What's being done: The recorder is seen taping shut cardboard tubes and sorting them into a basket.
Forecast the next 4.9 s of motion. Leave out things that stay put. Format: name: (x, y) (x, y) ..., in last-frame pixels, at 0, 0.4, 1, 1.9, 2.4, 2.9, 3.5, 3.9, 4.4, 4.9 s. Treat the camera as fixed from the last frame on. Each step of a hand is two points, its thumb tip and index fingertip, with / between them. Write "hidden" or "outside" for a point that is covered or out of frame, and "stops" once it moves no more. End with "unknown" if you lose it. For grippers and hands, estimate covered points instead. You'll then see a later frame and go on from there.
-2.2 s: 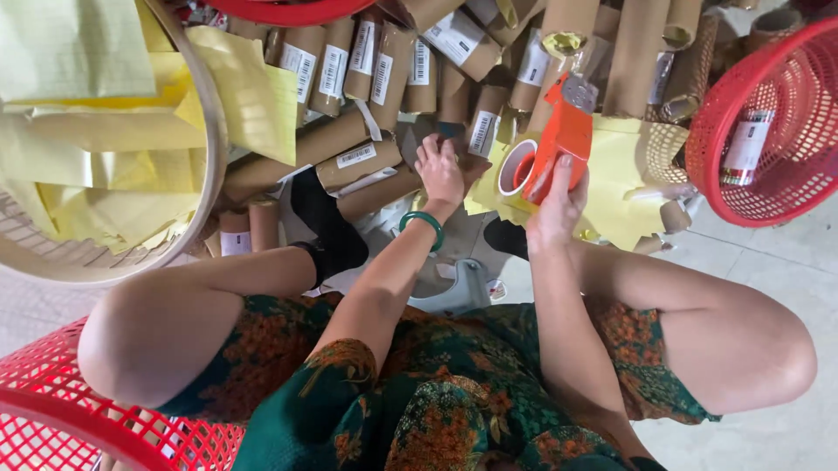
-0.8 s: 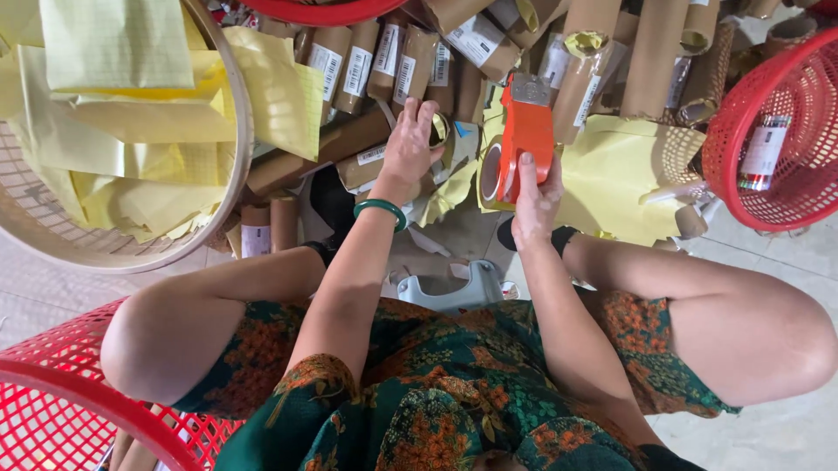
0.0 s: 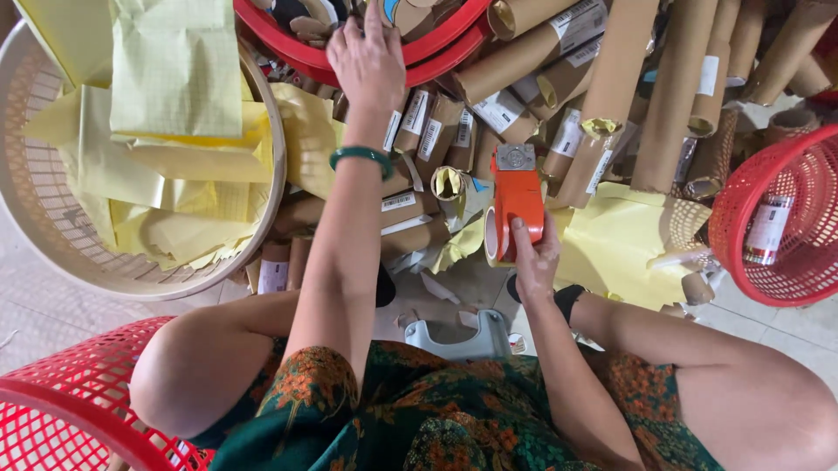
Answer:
orange tape dispenser: (516, 203) (516, 208) (511, 198) (476, 211) (507, 239) (485, 225) (498, 214) (498, 208) (495, 209) (480, 218)
left hand: (393, 26)/outside (409, 38)/(395, 30) (424, 171)/(425, 159) (427, 152)/(432, 148) (416, 145)/(415, 146) (433, 158)/(425, 155) (447, 194)/(468, 148) (451, 149)/(459, 150) (418, 149)/(417, 145) (462, 172)/(451, 159)
right hand: (517, 220)/(530, 204) (518, 225)/(531, 207) (513, 218)/(527, 198) (486, 244)/(503, 206) (521, 264)/(526, 228) (480, 245)/(501, 213) (496, 242)/(516, 207) (512, 240)/(521, 197) (506, 236)/(516, 205) (479, 238)/(493, 210)

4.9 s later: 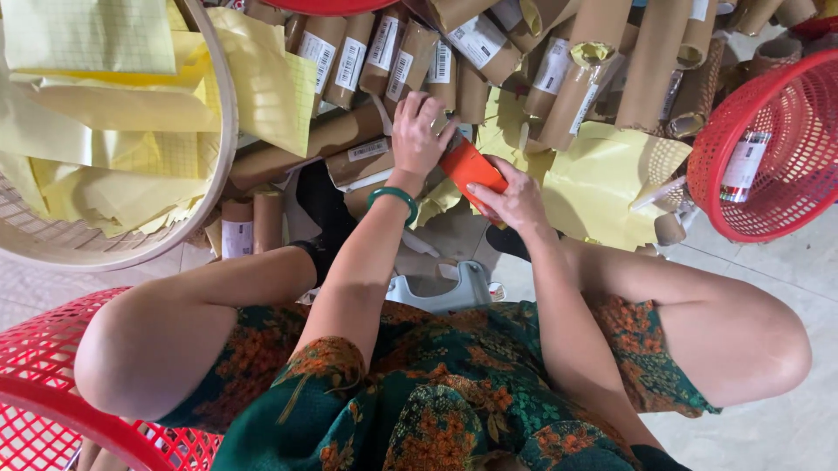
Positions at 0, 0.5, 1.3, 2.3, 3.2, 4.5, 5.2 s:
orange tape dispenser: (471, 167) (485, 163) (502, 167) (490, 152) (498, 158) (502, 145) (492, 152)
short cardboard tube: (435, 133) (433, 114) (459, 82) hidden hidden hidden hidden
short cardboard tube: (410, 60) (410, 60) (410, 60) (412, 73) (421, 127) (423, 140) (423, 140)
brown cardboard disc: (433, 120) (401, 73) hidden hidden hidden hidden hidden
white cardboard disc: hidden hidden hidden hidden hidden (427, 111) (421, 128)
left hand: (452, 120)/(441, 105) (420, 67)/(416, 60) (475, 124)/(450, 88) (418, 97)/(399, 71) (429, 144)/(422, 85) (435, 130)/(394, 81) (424, 137)/(390, 96)
right hand: (470, 188)/(484, 160) (479, 180)/(501, 157) (501, 176)/(517, 159) (493, 171)/(510, 148) (498, 173)/(516, 151) (504, 162)/(522, 140) (500, 177)/(513, 140)

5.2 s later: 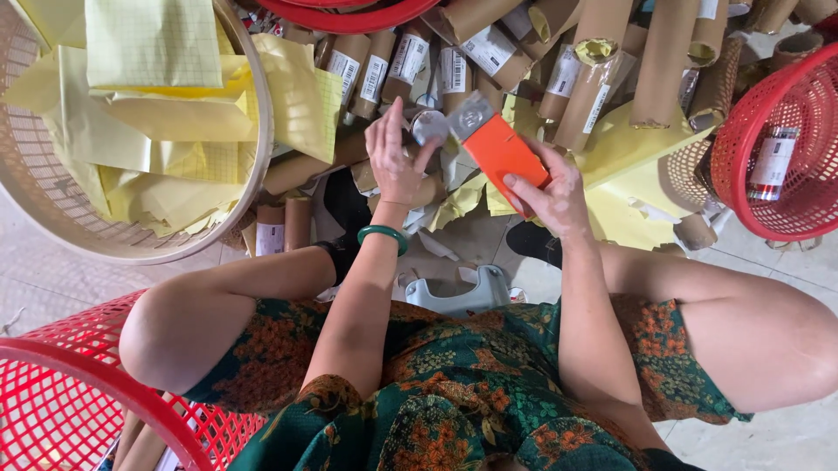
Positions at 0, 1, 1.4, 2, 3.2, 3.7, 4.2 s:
orange tape dispenser: (499, 152) (469, 162) (474, 153) (487, 149) (475, 135) (505, 149) (507, 144)
short cardboard tube: (431, 144) (431, 144) (426, 124) (421, 114) (432, 100) (445, 109) (434, 117)
white cardboard disc: (429, 128) (430, 119) (427, 107) (420, 93) (438, 90) (453, 102) (431, 87)
left hand: (433, 138)/(398, 97) (411, 92)/(405, 90) (432, 122)/(427, 80) (428, 91)/(424, 82) (455, 86)/(444, 71) (465, 100)/(447, 76) (454, 94)/(427, 88)
right hand: (507, 177)/(521, 139) (470, 186)/(489, 152) (456, 191)/(477, 144) (502, 181)/(510, 141) (468, 165)/(489, 122) (501, 173)/(512, 148) (509, 153)/(521, 139)

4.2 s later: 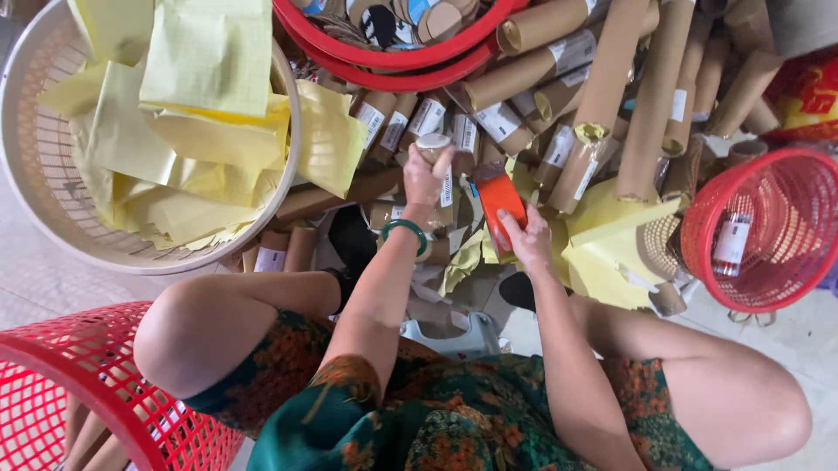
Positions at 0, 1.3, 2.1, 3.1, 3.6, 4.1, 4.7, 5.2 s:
short cardboard tube: (436, 173) (451, 140) (495, 153) (412, 112) hidden hidden hidden hidden
long cardboard tube: (530, 71) (530, 71) (530, 71) (530, 71) (530, 71) (534, 82) (489, 205) (477, 209)
white cardboard disc: (432, 143) hidden (530, 166) hidden hidden hidden hidden hidden
left hand: (455, 153)/(429, 144) (424, 145)/(427, 139) (478, 134)/(450, 139) (372, 134)/(425, 113) (456, 113)/(442, 101) (483, 119)/(456, 99) (455, 209)/(445, 146) (472, 231)/(489, 165)
right hand: (502, 212)/(512, 199) (517, 202)/(524, 193) (507, 213)/(521, 198) stops

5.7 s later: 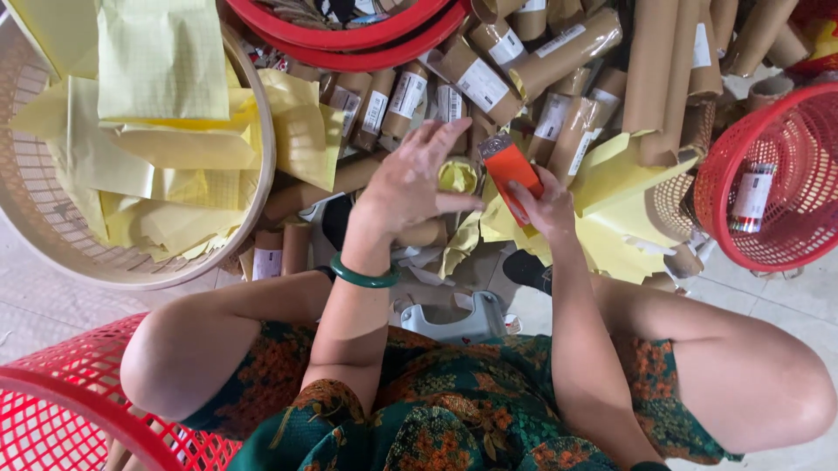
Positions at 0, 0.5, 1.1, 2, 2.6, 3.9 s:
orange tape dispenser: (512, 174) (513, 158) (515, 161) (525, 164) (550, 197) (601, 281)
blue printed cardboard disc: hidden hidden (396, 22) (384, 42) (457, 172) (436, 197)
red basket of cardboard discs: (343, 13) outside (362, 17) (347, 50) stops
left hand: (479, 206)/(460, 117) (413, 56)/(401, 34) (429, 95)/(419, 77) (380, 48)/(374, 43) (434, 158)/(434, 150) (364, 114)/(373, 120)
right hand: (511, 183)/(529, 168) (513, 169)/(531, 149) (517, 173)/(534, 153) (531, 181)/(544, 157) (559, 225)/(574, 188) (645, 328)/(626, 265)

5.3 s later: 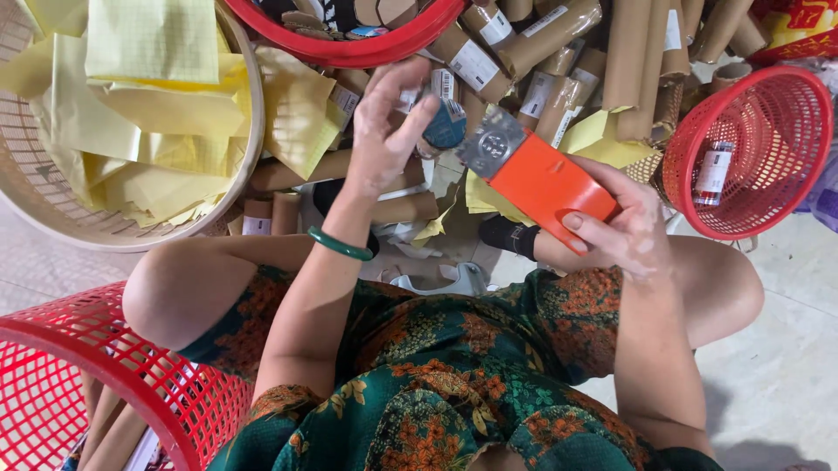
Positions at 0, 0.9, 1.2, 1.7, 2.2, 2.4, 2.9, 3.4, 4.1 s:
orange tape dispenser: (540, 177) (507, 172) (516, 169) (548, 138) (562, 132) (571, 130) (562, 140) (551, 148) (542, 156)
long cardboard tube: (443, 144) (437, 136) (440, 129) (422, 87) (443, 122) (451, 139) (416, 121) (422, 150) (424, 150)
blue printed cardboard disc: (444, 126) (444, 126) (443, 108) (412, 33) hidden hidden hidden hidden hidden
left hand: (443, 117)/(424, 56) (410, 97)/(411, 80) (468, 112)/(440, 81) (447, 96)/(405, 60) (345, 46)/(406, 46) (393, 100)/(431, 98) (397, 111)/(417, 103) (388, 116)/(412, 125) (389, 15)/(406, 7)
right hand: (568, 219)/(572, 166) (523, 198)/(525, 160) (498, 209)/(513, 159) (547, 172)/(563, 129) (566, 155)/(585, 121) (576, 149)/(596, 115) (568, 160)/(586, 126) (557, 170)/(575, 133) (546, 178)/(569, 137)

